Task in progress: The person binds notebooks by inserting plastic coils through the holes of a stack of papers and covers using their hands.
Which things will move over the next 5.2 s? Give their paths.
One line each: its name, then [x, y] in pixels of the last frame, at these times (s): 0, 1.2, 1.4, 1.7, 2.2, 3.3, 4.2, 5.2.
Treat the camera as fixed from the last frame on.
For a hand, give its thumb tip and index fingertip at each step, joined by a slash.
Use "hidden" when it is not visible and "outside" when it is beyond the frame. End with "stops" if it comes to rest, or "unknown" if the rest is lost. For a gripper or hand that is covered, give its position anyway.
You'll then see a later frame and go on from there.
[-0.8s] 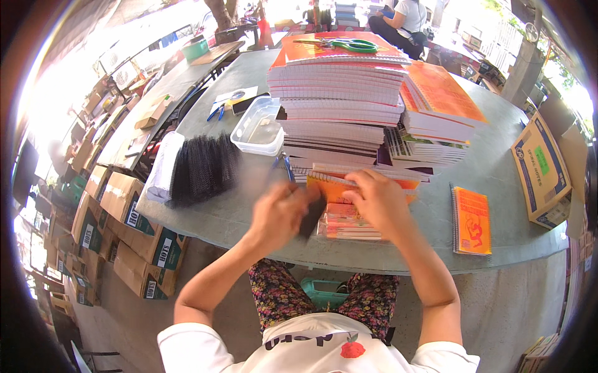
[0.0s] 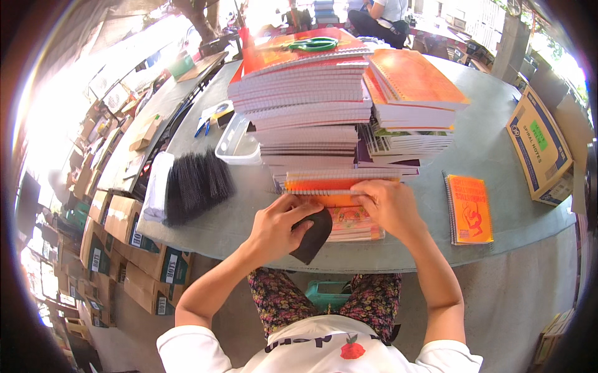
dark rubber pad: [313, 235] [346, 223] [352, 219] [367, 199] [266, 252] [264, 236] stops
orange notebook: [335, 194] [335, 193] [337, 191] [334, 194] [325, 203] [337, 204] [337, 202] [330, 200]
black plastic spiral coil: [313, 193] [309, 185] [311, 183] [310, 190] [309, 201] [308, 199] [318, 196] [325, 192]
left hand: [296, 210]/[300, 196] [324, 199]/[331, 185] [332, 195]/[338, 179] [343, 179]/[354, 160] [257, 239]/[250, 229] [355, 204]/[354, 195] [345, 198]/[345, 185] [380, 205]/[384, 193]
right hand: [358, 200]/[356, 192] [366, 199]/[361, 193] [373, 194]/[364, 193] [385, 187]/[364, 196] [366, 197]/[363, 191] [370, 209]/[368, 196] [365, 203]/[363, 193] [376, 207]/[375, 197]

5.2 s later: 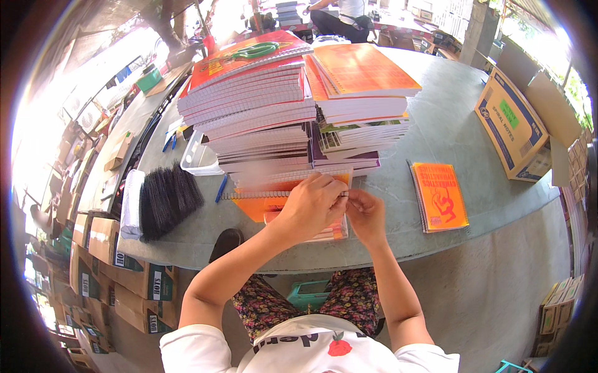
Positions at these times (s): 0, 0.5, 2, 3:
orange notebook: [288, 201] [298, 185] [443, 197] [371, 221]
black plastic spiral coil: [283, 194] hidden [420, 196] [348, 221]
left hand: [341, 201]/[343, 189] [288, 204]/[288, 191] [289, 240]/[289, 229] [200, 189]/[193, 185]
right hand: [339, 203]/[337, 193] [354, 203]/[359, 189] [416, 203]/[441, 180] outside

